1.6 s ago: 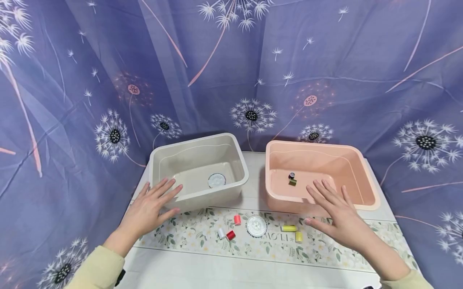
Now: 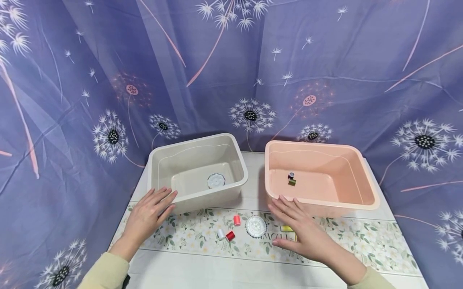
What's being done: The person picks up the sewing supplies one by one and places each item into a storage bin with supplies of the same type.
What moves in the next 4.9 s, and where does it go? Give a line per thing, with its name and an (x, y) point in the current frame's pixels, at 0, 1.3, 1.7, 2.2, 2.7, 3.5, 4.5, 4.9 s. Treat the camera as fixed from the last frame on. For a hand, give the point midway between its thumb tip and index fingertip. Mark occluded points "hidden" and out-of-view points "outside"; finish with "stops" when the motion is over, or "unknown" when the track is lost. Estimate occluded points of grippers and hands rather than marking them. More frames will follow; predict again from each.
right hand: (272, 224) (258, 231) (257, 231) (256, 228) (256, 227) stops

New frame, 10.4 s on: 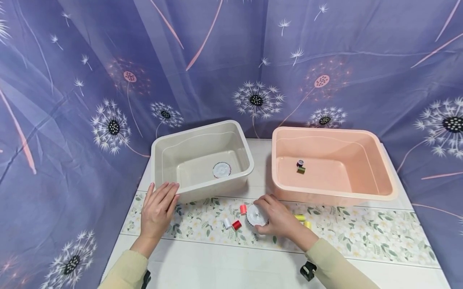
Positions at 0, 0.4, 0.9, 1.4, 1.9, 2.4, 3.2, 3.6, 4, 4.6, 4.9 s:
round white pin wheel: (257, 215) (253, 213) (251, 208) (249, 200) (244, 186) (238, 170) (224, 155) (214, 152) (205, 149) (194, 153) (191, 155)
right hand: (257, 215) (254, 214) (252, 208) (250, 200) (244, 184) (238, 169) (224, 154) (215, 151) (207, 148) (196, 152) (194, 154)

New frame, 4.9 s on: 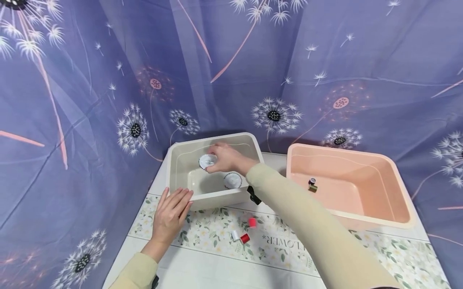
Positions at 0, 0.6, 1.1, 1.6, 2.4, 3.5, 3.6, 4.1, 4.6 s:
round white pin wheel: (208, 162) (209, 164) (213, 167) (218, 183) stops
right hand: (210, 162) (210, 162) (213, 165) (216, 164) (223, 162) (265, 172) (271, 173) (293, 181) (309, 190)

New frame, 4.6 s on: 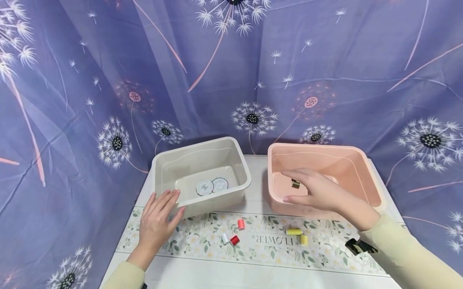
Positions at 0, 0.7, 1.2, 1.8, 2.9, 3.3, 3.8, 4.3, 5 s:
left hand: (184, 200) (207, 197) (225, 205) (239, 218) (237, 233) (235, 234) (233, 234) (230, 235) (227, 236)
right hand: (286, 185) (315, 192) (335, 195) (347, 198) (357, 204) stops

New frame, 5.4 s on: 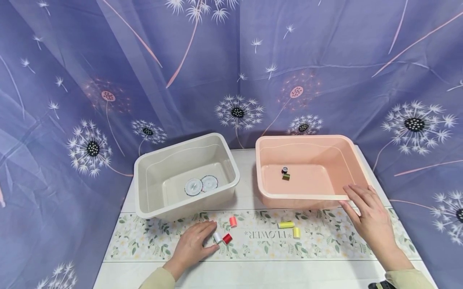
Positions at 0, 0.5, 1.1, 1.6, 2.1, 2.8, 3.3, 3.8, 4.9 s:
white thread spool: (217, 238) (217, 237) (217, 236) (218, 235) (216, 235) (220, 231) (228, 228) (238, 220) (257, 197)
left hand: (220, 236) (219, 236) (220, 236) (220, 237) (219, 236) (222, 232) (231, 229) (241, 220) (259, 197)

